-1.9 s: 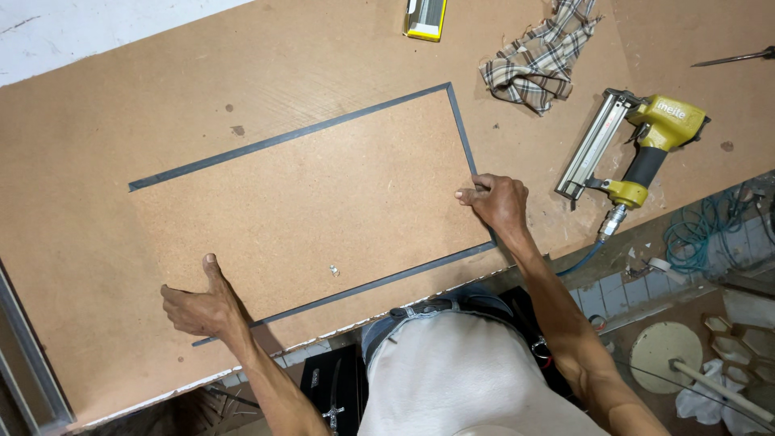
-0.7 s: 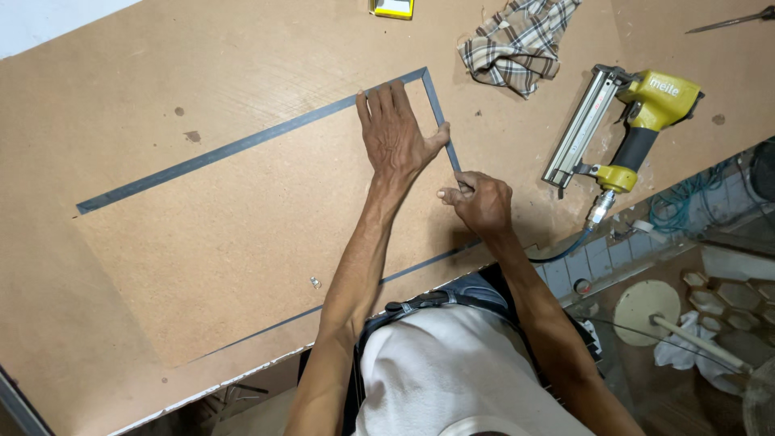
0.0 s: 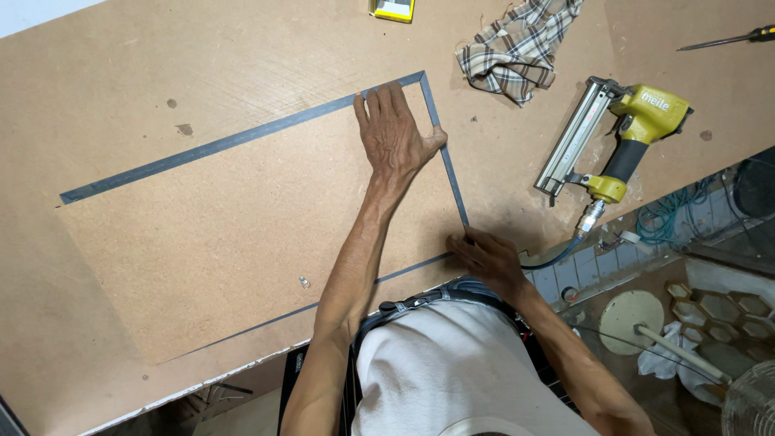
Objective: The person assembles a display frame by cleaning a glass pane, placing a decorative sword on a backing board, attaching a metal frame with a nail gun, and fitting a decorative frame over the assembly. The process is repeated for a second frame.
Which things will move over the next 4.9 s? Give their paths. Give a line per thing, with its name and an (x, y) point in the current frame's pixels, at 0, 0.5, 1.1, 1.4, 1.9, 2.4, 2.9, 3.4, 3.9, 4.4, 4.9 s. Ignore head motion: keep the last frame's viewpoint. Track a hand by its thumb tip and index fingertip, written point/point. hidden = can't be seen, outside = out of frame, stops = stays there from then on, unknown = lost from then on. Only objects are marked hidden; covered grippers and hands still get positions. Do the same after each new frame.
sword display frame with brown backing board: (272, 216) (270, 217) (268, 222) (265, 225) (265, 228) (265, 228) (260, 230) (258, 231) (258, 229) (263, 227) (289, 220)
yellow pneumatic nail gun: (622, 136) (622, 136) (644, 133) (570, 210) (526, 249) (527, 245) (525, 194) (509, 163) (513, 160) (535, 142) (505, 171)
left hand: (439, 136)/(399, 87) (440, 134)/(400, 87) (446, 130)/(416, 84) (450, 132)/(445, 119) (458, 138)/(448, 120) (459, 137)/(448, 120) (453, 135)/(443, 121) (436, 122)/(445, 118) (433, 123)/(444, 118) (441, 122)/(441, 110) (410, 144)/(418, 112)
right hand: (455, 258)/(452, 239) (577, 188)/(597, 171) (639, 154)/(641, 144) (596, 238)/(591, 211) (567, 271)/(545, 230) (577, 270)/(549, 227) (567, 217)/(548, 184) (551, 186)/(529, 146) (561, 174)/(538, 139) (562, 184)/(557, 166) (517, 193)/(517, 176)

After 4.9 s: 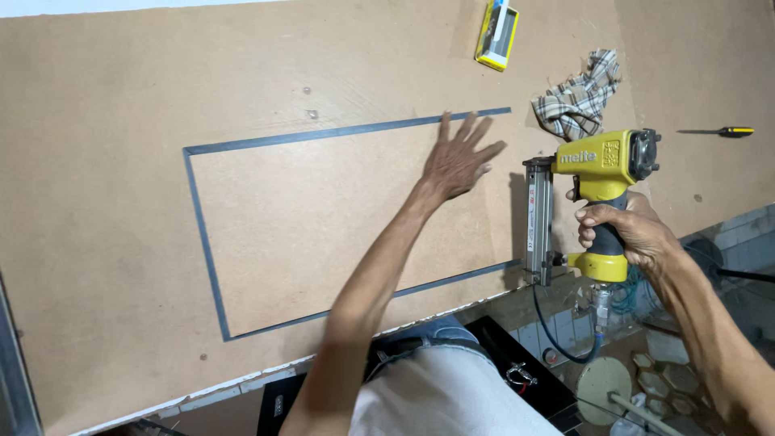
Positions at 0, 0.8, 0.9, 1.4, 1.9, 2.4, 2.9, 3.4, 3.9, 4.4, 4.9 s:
sword display frame with brown backing board: (357, 224) (365, 225) (365, 223) (365, 222) (360, 227) (362, 225) (352, 218) (346, 223) (346, 222) (326, 231) (323, 232)
yellow pneumatic nail gun: (593, 188) (556, 145) (556, 143) (557, 143) (478, 149) (477, 150) (418, 149) (363, 137) (361, 137) (304, 156) (286, 159)
left hand: (488, 168)/(495, 144) (268, 172)/(251, 167) (268, 172)/(252, 166) (272, 170)/(253, 165) (279, 168)/(256, 162) (281, 166)/(261, 161) (281, 156)/(262, 150) (289, 146)/(273, 136) (291, 145)/(275, 136) (257, 211)/(233, 196) (256, 207)/(247, 200)
right hand: (585, 215)/(580, 203) (546, 171)/(537, 157) (546, 171)/(537, 155) (547, 170)/(540, 155) (478, 180)/(466, 165) (474, 176)/(472, 168) (420, 184)/(408, 163) (369, 170)/(356, 151) (366, 169)/(356, 152) (327, 192)/(302, 173) (311, 192)/(285, 176)

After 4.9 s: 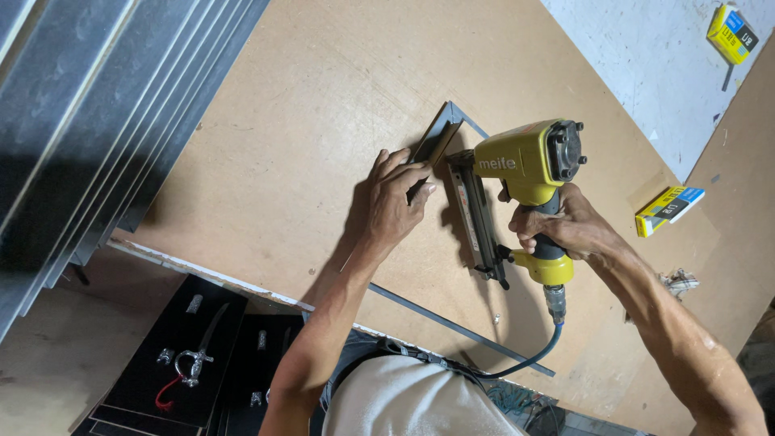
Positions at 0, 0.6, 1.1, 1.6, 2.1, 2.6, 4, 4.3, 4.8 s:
sword display frame with brown backing board: (472, 254) (476, 256) (496, 257) (495, 256) (498, 260) (502, 275) (496, 255) (495, 256) (483, 256)
yellow pneumatic nail gun: (526, 194) (523, 205) (487, 256) (480, 253) (484, 291) (472, 328) (505, 380) (503, 380) (540, 420)
left hand: (435, 187)/(431, 174) (428, 200)/(422, 180) (392, 251)/(385, 232) (389, 245)/(388, 233) (382, 252)/(388, 227) (379, 275)/(401, 266) (439, 314)/(460, 310) (442, 314)/(461, 310) (475, 340)/(493, 324)
right hand: (522, 234)/(504, 200) (521, 242)/(504, 212) (485, 299)/(469, 262) (483, 296)/(464, 262) (480, 331)/(468, 293) (466, 367)/(457, 337) (490, 418)/(486, 389) (487, 417)/(484, 388) outside/(522, 417)

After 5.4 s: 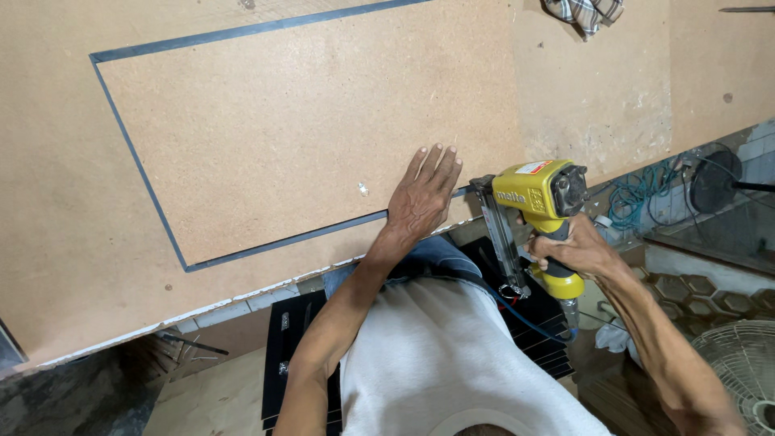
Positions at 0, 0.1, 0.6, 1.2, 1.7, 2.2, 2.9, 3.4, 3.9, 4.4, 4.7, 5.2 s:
sword display frame with brown backing board: (327, 127) (325, 126) (324, 131) (338, 114) (352, 101) (351, 153) (331, 147) (328, 153) (339, 157) (545, 94) outside outside
yellow pneumatic nail gun: (540, 216) (541, 213) (576, 187) (615, 94) (626, 90) stops
left hand: (446, 190)/(457, 161) (447, 190)/(458, 161) (451, 189)/(457, 159) (242, 179)/(187, 165) (32, 162)/(79, 171) (117, 233)/(109, 166) (169, 195)/(134, 170) (169, 201)/(137, 175) (146, 179)/(133, 193) outside outside outside
right hand: (535, 253)/(522, 227) (537, 251)/(524, 227) (573, 226)/(566, 209) (596, 105)/(613, 78) (573, 24)/(562, 17) (532, 118)/(526, 68) (304, 151)/(305, 69) (295, 213)/(281, 163) (505, 137)/(514, 120) (595, 222)/(591, 224) (649, 171)/(641, 163) outside

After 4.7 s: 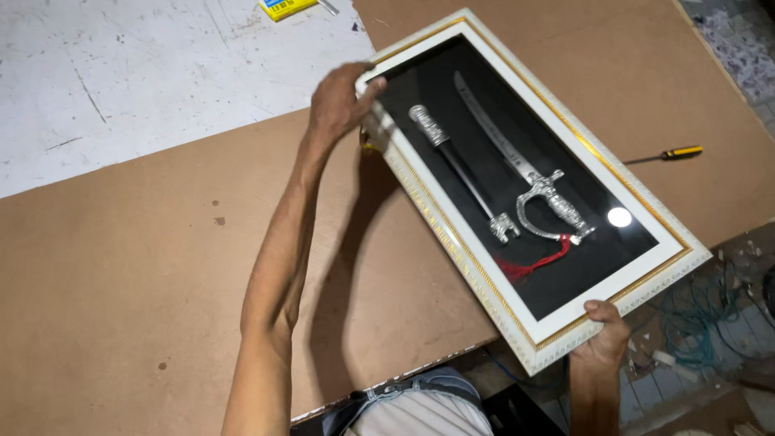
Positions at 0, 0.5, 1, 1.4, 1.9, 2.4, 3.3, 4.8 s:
sword display frame with brown backing board: (521, 182) (527, 47) (489, 38) (448, 40) (421, 49) stops
open yellow box of nails: (379, 132) (379, 132) (379, 132) (374, 130) (348, 130) (322, 105) stops
plaid cloth: (465, 169) (465, 169) (465, 169) (465, 169) (466, 167) (439, 157) hidden (451, 159)
empty white and gold frame with glass: hidden hidden hidden hidden hidden hidden outside (184, 329)
left hand: (378, 84)/(367, 68) (401, 79)/(405, 66) (377, 73)/(355, 59) (360, 153)/(350, 137) (354, 148)/(326, 136) (238, 295)/(219, 287) outside outside
right hand: (595, 309)/(586, 302) (582, 155)/(584, 138) (527, 140)/(526, 130) (465, 114)/(467, 112) (458, 163)/(468, 147) (443, 170)/(443, 155) (62, 202)/(63, 186) (496, 227)/(488, 179)

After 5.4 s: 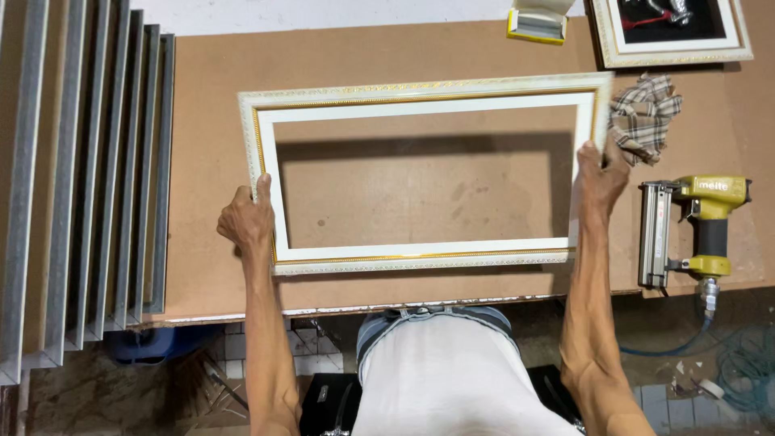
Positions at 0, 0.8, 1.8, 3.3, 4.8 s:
empty white and gold frame with glass: (424, 176) (418, 192) (446, 84) (405, 139) (391, 145)
left hand: (268, 176)/(256, 203) (428, 275)/(436, 253) (228, 129)/(211, 120) (230, 95)/(198, 98) (229, 97)/(195, 98)
right hand: (586, 150)/(599, 135) (401, 129)/(423, 120) (742, 47)/(752, 38) (401, 105)/(399, 93) (393, 113)/(379, 112)

